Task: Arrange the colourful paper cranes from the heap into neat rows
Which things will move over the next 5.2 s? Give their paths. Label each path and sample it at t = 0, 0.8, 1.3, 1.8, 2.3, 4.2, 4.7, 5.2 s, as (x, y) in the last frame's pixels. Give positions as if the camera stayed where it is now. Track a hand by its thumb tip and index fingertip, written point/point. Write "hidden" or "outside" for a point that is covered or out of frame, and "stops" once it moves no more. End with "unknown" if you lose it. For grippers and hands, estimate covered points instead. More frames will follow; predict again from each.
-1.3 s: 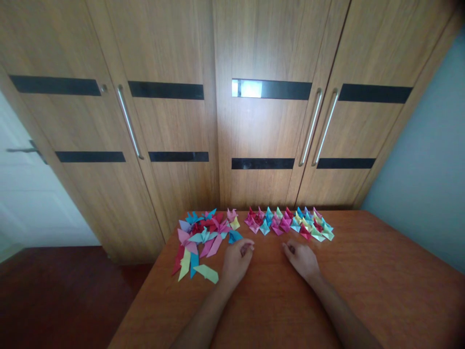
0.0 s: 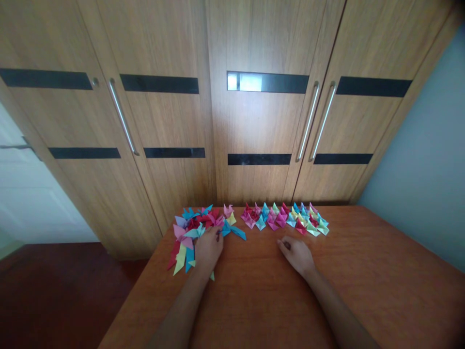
blue paper crane: (226, 230) (270, 261) (280, 235) (293, 230) (291, 226) stops
yellow paper crane: (231, 219) (231, 219) (231, 219) (231, 219) (231, 219) hidden (242, 219) (274, 252)
left hand: (219, 234)/(222, 230) (261, 263)/(267, 261) (259, 260)/(265, 255) (258, 262)/(266, 261) (259, 261)/(266, 262) (230, 222)/(233, 222) (237, 226)/(239, 226) (273, 261)/(275, 261)
right hand: (280, 242)/(285, 251) (280, 246)/(277, 253) (288, 238)/(287, 240) (296, 235)/(298, 235) (293, 232)/(297, 235) (275, 241)/(276, 247) (275, 241)/(276, 247) (286, 239)/(285, 245)

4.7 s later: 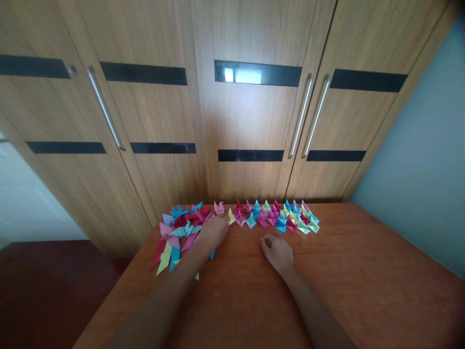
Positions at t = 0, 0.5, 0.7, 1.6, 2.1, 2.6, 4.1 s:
yellow paper crane: (231, 217) (262, 251) (274, 243) (272, 223) (271, 226) stops
left hand: (226, 224)/(228, 225) (260, 261)/(262, 261) (273, 251)/(272, 252) (273, 232)/(274, 231) (245, 258)/(248, 258) (209, 260)/(215, 260) (181, 230)/(183, 229)
right hand: (264, 240)/(265, 245) (275, 237)/(274, 243) (284, 239)/(284, 244) (284, 240)/(285, 246) (277, 237)/(279, 239) (274, 234)/(277, 236) (267, 243)/(270, 250)

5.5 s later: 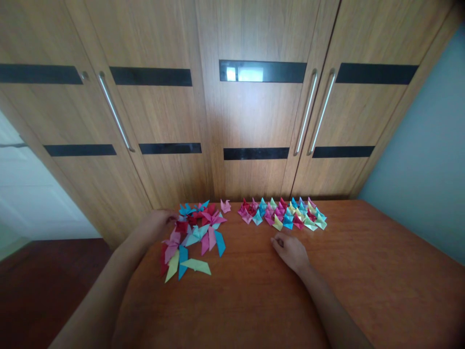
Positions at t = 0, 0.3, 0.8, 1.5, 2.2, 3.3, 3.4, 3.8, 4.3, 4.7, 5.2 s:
crimson paper crane: (194, 230) (209, 220) (258, 251) (269, 240) (269, 223) stops
red paper crane: hidden hidden (194, 218) (194, 218) (194, 218) hidden hidden (199, 215) (210, 205) (251, 249) (252, 254)
right hand: (274, 239)/(277, 246) (274, 239)/(276, 246) (264, 242)/(263, 244) (280, 230)/(278, 228) (279, 236)/(278, 233) (265, 244)/(263, 249) (264, 245)/(263, 250) (264, 245)/(262, 250) (264, 246)/(262, 250) (263, 241)/(260, 247) (258, 249)/(258, 252)

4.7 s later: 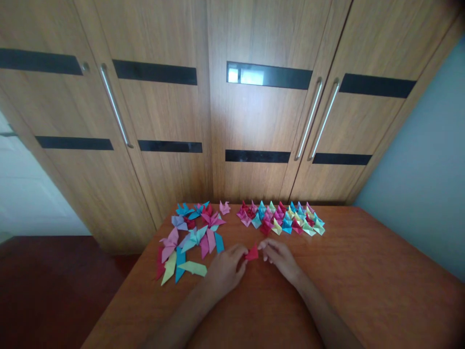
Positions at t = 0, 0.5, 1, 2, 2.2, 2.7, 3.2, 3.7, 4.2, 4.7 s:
red paper crane: (252, 254) (252, 259) (257, 263) (255, 226) stops
red paper crane: (191, 224) (191, 224) (191, 224) (191, 224) (191, 224) (191, 224) (191, 224) (196, 224) (195, 222) (239, 232)
left hand: (244, 261)/(249, 258) (246, 265)/(251, 260) (251, 276)/(256, 276) (256, 235)/(257, 238) (257, 235)/(258, 237) (256, 233)/(257, 235) (224, 217)/(225, 217) (197, 222)/(195, 222) (193, 218)/(190, 221) (230, 238)/(234, 237)

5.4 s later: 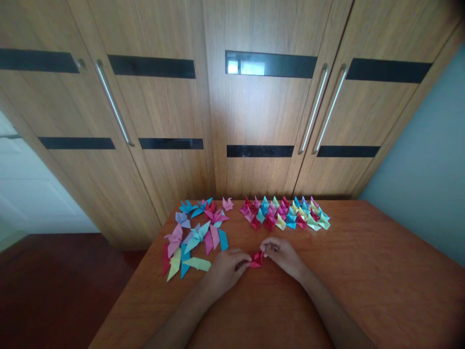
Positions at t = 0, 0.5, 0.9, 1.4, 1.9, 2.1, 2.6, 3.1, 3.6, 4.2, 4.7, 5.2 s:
red paper crane: (256, 260) (257, 254) (245, 232) (249, 224) stops
large pink paper crane: (174, 239) (174, 239) (174, 239) (174, 239) (174, 239) (174, 239) (174, 239) (174, 239) (176, 238) (236, 234) (256, 243) (257, 247)
left hand: (249, 265)/(254, 265) (249, 260)/(255, 262) (242, 234)/(243, 238) (244, 227)/(244, 231) (248, 226)/(247, 229) (248, 227)/(248, 229) (230, 255)/(235, 253) (175, 251)/(174, 242) (171, 251)/(171, 245) (226, 240)/(228, 233) (246, 241)/(247, 235) (253, 248)/(253, 247)
right hand: (262, 248)/(261, 251) (263, 243)/(264, 243) (267, 243)/(265, 245) (267, 243)/(264, 246) (267, 243)/(264, 247) (267, 243)/(265, 247) (268, 244)/(265, 247) (268, 244)/(266, 247) (268, 245)/(266, 248) (272, 236)/(265, 238) (268, 240)/(262, 244) (266, 244)/(262, 243)

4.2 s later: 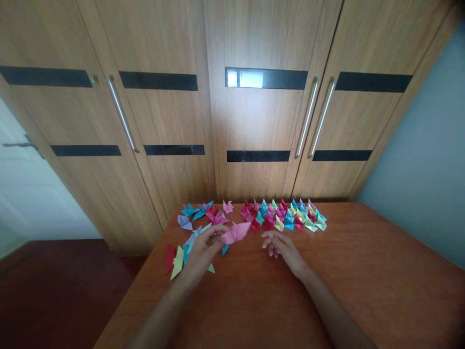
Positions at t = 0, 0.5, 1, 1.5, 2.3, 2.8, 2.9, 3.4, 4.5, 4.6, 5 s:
large pink paper crane: (236, 233) (256, 243) (256, 246) (253, 239) (258, 243) (258, 243) (259, 244) (258, 244) (258, 239) (258, 237) (258, 234)
left hand: (226, 238)/(229, 232) (246, 241)/(247, 235) (253, 247)/(253, 247) (246, 240)/(247, 240) (249, 247)/(255, 238) (250, 250)/(254, 244) (250, 250)/(254, 243) (249, 249)/(252, 240) (255, 241)/(257, 240) (254, 238)/(256, 237) (252, 235)/(254, 234)
right hand: (271, 235)/(264, 238) (266, 239)/(262, 243) (265, 243)/(261, 242) (268, 238)/(267, 238) (271, 240)/(266, 239) (272, 239)/(269, 237) (273, 238)/(270, 238) (272, 241)/(269, 242) (276, 233)/(273, 239) stops

